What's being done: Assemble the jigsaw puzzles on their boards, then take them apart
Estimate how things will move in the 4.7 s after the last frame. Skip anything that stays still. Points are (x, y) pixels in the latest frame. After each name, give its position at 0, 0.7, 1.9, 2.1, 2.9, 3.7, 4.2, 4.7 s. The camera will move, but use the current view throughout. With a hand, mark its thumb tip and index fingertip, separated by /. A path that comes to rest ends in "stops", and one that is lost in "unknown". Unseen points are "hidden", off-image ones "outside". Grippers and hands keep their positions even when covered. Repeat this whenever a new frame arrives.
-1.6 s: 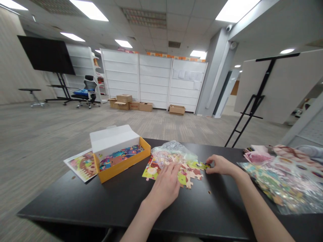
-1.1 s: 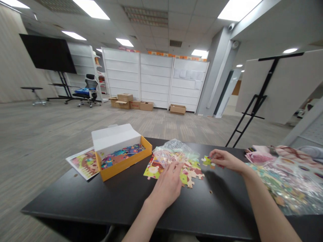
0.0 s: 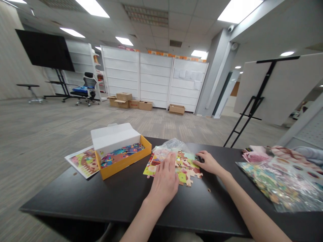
clear plastic bag of puzzle pieces: (173, 149) (173, 150) (173, 150) (174, 153) (180, 155) (178, 151) (179, 152) (178, 154)
partly assembled cartoon jigsaw puzzle: (175, 167) (175, 167) (175, 167) (175, 169) (184, 173) stops
pale green puzzle piece: (192, 157) (199, 150) hidden hidden hidden hidden hidden hidden
yellow-green puzzle piece: hidden hidden (195, 166) (195, 165) (203, 163) (203, 161) hidden hidden
left hand: (174, 174)/(176, 153) (173, 176)/(173, 156) (171, 176)/(173, 154) (168, 174)/(165, 153) (183, 182)/(173, 167) (172, 166)/(172, 167) stops
right hand: (194, 160)/(195, 156) (200, 149)/(202, 149) (200, 157)/(201, 159) (197, 168)/(198, 164) (199, 165)/(201, 161) (202, 162)/(202, 159) (204, 165)/(202, 166) (204, 172)/(194, 165)

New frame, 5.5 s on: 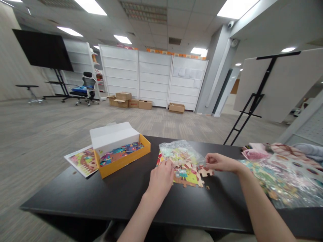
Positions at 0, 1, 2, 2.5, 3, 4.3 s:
clear plastic bag of puzzle pieces: (179, 153) (177, 152) (177, 152) (185, 148) (173, 154) (170, 155)
partly assembled cartoon jigsaw puzzle: (182, 171) (182, 171) (183, 171) (183, 171) (194, 185) (211, 179)
beige and brown puzzle piece: (205, 171) (199, 161) hidden hidden hidden hidden
left hand: (172, 168)/(172, 167) (172, 165)/(173, 164) (178, 174)/(175, 175) (179, 179)/(174, 169) (193, 193)/(182, 178) (181, 179)/(179, 173)
right hand: (206, 168)/(209, 165) (202, 160)/(199, 161) (191, 154)/(196, 157) (197, 148)/(199, 148) (185, 153)/(186, 154) (198, 172)/(195, 157)

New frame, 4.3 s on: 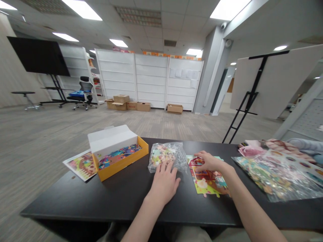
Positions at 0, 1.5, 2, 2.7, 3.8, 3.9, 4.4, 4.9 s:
partly assembled cartoon jigsaw puzzle: (208, 177) (210, 185) stops
mint green puzzle piece: (190, 159) (190, 158) (192, 157) (187, 175) (170, 162) (170, 161) hidden hidden
red and white puzzle piece: (192, 164) (192, 164) (192, 164) hidden (190, 166) (190, 166) (193, 164) (180, 169)
left hand: (179, 179)/(177, 173) (203, 196)/(198, 189) (195, 191)/(193, 185) (186, 178)/(180, 180) (176, 169)/(171, 158) (176, 166)/(170, 154) (178, 173)/(177, 173) (183, 177)/(182, 173)
right hand: (196, 171)/(193, 157) (190, 156)/(193, 157) (193, 155)/(195, 157) (191, 176)/(189, 174) (192, 174)/(190, 163) (192, 173)/(191, 163) (193, 163)/(193, 162) (191, 170)/(191, 168)

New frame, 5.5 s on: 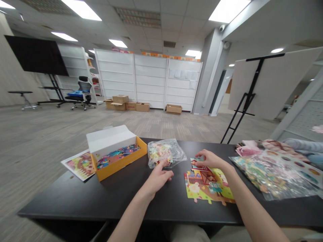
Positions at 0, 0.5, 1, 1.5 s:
red and mint puzzle piece: (195, 163) (196, 161) (189, 171) (174, 169)
left hand: (174, 173)/(168, 159) (177, 171)/(170, 154) (186, 182)/(187, 178) (174, 171)/(175, 168)
right hand: (195, 164)/(196, 158) (196, 166)/(197, 158) (192, 171)/(192, 167) (191, 166)/(189, 164)

